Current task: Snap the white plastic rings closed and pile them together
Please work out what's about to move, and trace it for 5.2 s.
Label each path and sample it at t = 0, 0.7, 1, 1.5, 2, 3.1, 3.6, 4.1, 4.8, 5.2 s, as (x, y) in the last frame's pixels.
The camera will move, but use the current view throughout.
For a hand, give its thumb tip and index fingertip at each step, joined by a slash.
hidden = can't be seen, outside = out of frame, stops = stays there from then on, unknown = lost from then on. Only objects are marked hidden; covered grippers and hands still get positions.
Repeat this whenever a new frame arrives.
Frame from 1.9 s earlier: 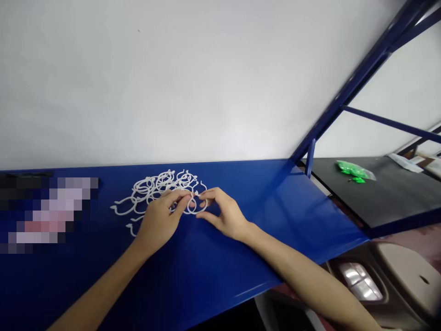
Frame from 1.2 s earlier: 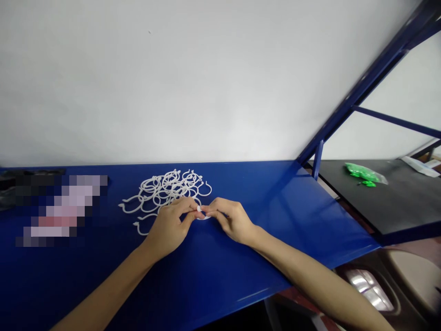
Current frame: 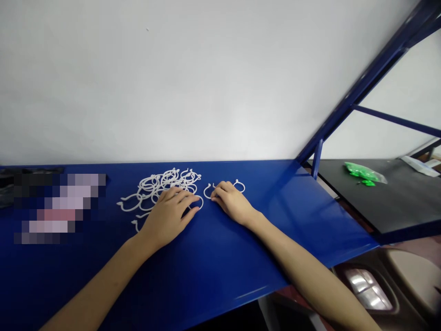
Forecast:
white plastic ring: (211, 192) (199, 202) (200, 207) (216, 196) (235, 187) stops
white plastic ring: hidden hidden hidden (196, 202) (203, 203) (209, 206) (231, 189) stops
white plastic ring: hidden hidden hidden hidden hidden hidden hidden (187, 202) (203, 204) (200, 210)
left hand: (198, 206)/(200, 200) (198, 196)/(194, 192) (196, 201)/(195, 202) (204, 210)/(204, 195) (198, 212)/(203, 212) (201, 203)/(201, 204) (185, 198)/(183, 198) (189, 207)/(189, 206) (198, 203)/(198, 196) (197, 202)/(200, 205)
right hand: (212, 197)/(212, 199) (206, 204)/(203, 195) (206, 207)/(201, 208) (218, 191)/(214, 189) (228, 182)/(228, 181) (212, 200)/(207, 200) (225, 187)/(222, 181) (202, 213)/(200, 208) (208, 199)/(206, 199) (205, 209)/(202, 210)

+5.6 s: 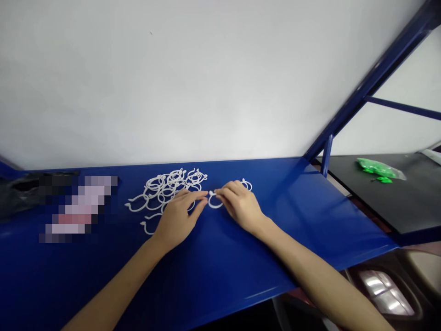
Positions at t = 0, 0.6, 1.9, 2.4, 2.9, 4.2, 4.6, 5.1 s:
white plastic ring: (216, 200) (236, 188) hidden hidden hidden hidden hidden hidden
white plastic ring: hidden hidden (220, 197) (212, 203) (236, 184) hidden hidden hidden
white plastic ring: hidden hidden (201, 196) (201, 197) (201, 198) (208, 205) (234, 184) hidden
white plastic ring: hidden hidden (200, 177) (200, 177) (200, 177) (200, 177) (200, 177) (210, 175)
left hand: (204, 200)/(207, 195) (195, 184)/(194, 187) (204, 199)/(206, 196) (205, 197)/(207, 201) (205, 204)/(205, 201) (205, 200)/(204, 205) (209, 198)/(208, 195) (211, 178)/(214, 177)
right hand: (219, 196)/(215, 195) (230, 187)/(228, 182) (226, 192)/(218, 189) (217, 201)/(215, 201) (238, 180)/(237, 179) (216, 208)/(212, 211) (236, 180)/(234, 180) (252, 176)/(251, 175)

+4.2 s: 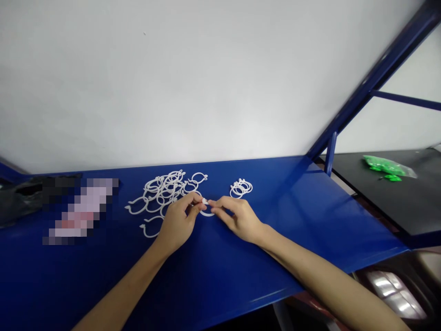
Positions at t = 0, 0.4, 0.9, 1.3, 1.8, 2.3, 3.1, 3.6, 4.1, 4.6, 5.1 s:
white plastic ring: (207, 208) (234, 185) hidden hidden hidden hidden hidden hidden hidden hidden hidden
white plastic ring: (199, 177) (199, 177) (209, 177) (211, 201) (210, 207) (222, 200) hidden hidden hidden hidden hidden
white plastic ring: hidden hidden hidden hidden hidden hidden (212, 197) (215, 199) (211, 204) (218, 203) (233, 186)
left hand: (204, 202)/(204, 208) (209, 200)/(208, 197) (211, 179)/(214, 178) (208, 200)/(209, 192) (206, 201)/(207, 197) (207, 199)/(211, 191) (214, 208)/(217, 210) (209, 197)/(208, 195) (206, 200)/(207, 202) (208, 201)/(209, 195) (198, 196)/(198, 196)
right hand: (215, 211)/(211, 214) (236, 181)/(234, 181) (253, 176)/(251, 175) (218, 202)/(214, 194) (217, 209)/(213, 212) (225, 194)/(221, 193) (220, 199)/(217, 191) (220, 197)/(217, 192) (217, 204)/(213, 206) (221, 197)/(215, 197) (237, 180)/(236, 180)

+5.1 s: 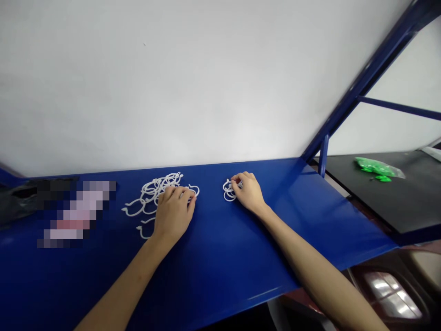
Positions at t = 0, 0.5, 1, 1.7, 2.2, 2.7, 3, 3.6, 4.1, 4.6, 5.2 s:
white plastic ring: (192, 192) (208, 193) (204, 206) (231, 183) hidden hidden hidden hidden hidden hidden hidden
white plastic ring: hidden hidden (190, 193) (189, 195) (197, 196) (207, 195) (203, 204) (210, 200) (243, 181) hidden hidden
white plastic ring: hidden hidden hidden hidden hidden hidden hidden hidden (185, 207) (186, 205) (205, 201)
left hand: (194, 197)/(195, 197) (206, 203)/(210, 203) (201, 197)/(201, 194) (198, 201)/(195, 195) (198, 201)/(198, 203) (209, 207)/(213, 208) (200, 195)/(201, 197) (200, 197)/(205, 196) (187, 199)/(193, 198) (188, 198)/(189, 198) (204, 199)/(201, 197)
right hand: (233, 181)/(232, 182) (215, 194)/(212, 190) (211, 206)/(206, 205) (234, 178)/(232, 179) (233, 178)/(233, 180) (213, 198)/(214, 193) (210, 203)/(206, 200) (214, 199)/(207, 197) (246, 174)/(245, 177) (246, 171)/(245, 172) (212, 203)/(208, 198)

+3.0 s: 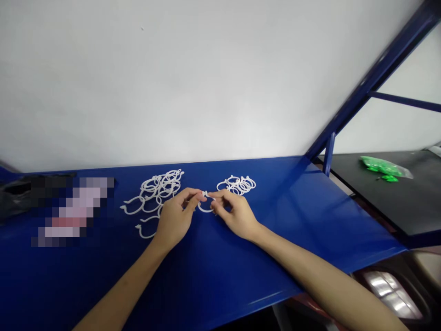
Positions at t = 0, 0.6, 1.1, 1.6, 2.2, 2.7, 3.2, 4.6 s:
white plastic ring: (205, 203) (212, 199) (246, 179) hidden hidden hidden hidden hidden
white plastic ring: hidden hidden (185, 205) (187, 203) (207, 200) (206, 208) (216, 195) (240, 184)
white plastic ring: hidden hidden hidden hidden (199, 213) (197, 214) (213, 198) (203, 193)
left hand: (202, 193)/(202, 196) (202, 196)/(206, 195) (188, 198)/(194, 197) (189, 196)/(190, 196) (205, 197)/(203, 195) (204, 203)/(206, 208) (214, 208)/(208, 206) (209, 200)/(204, 206)
right hand: (213, 202)/(208, 199) (217, 198)/(209, 196) (248, 172)/(247, 175) (249, 169)/(248, 171) (214, 202)/(210, 196) (214, 208)/(208, 211) (221, 193)/(218, 193) (235, 178)/(234, 179)

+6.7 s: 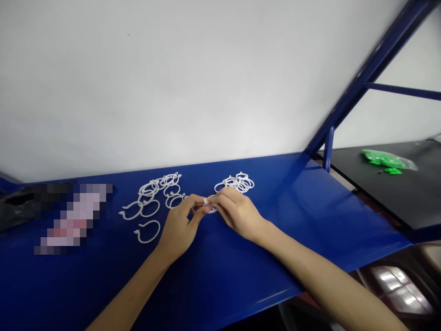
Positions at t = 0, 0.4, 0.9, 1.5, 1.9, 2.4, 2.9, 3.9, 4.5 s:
white plastic ring: (209, 206) (244, 178) hidden hidden hidden hidden hidden hidden hidden
white plastic ring: (208, 203) (206, 204) (209, 201) (207, 213) (216, 197) (222, 200) stops
white plastic ring: hidden hidden hidden hidden hidden (185, 208) (194, 205) (206, 203) (209, 209)
white plastic ring: hidden hidden hidden hidden hidden hidden (186, 212) (197, 208) hidden
left hand: (209, 204)/(209, 206) (211, 212)/(210, 211) (202, 197)/(207, 200) (202, 205)/(207, 211) (198, 197)/(201, 193) (182, 200)/(182, 203) (194, 201)/(186, 206) (198, 199)/(201, 200) (203, 201)/(205, 201)
right hand: (215, 203)/(209, 204) (250, 174)/(249, 174) (216, 200)/(215, 192) (214, 214)/(203, 212) (220, 194)/(210, 190) (226, 185)/(222, 180) (202, 218)/(201, 206) (214, 200)/(208, 198) (212, 203)/(215, 207)

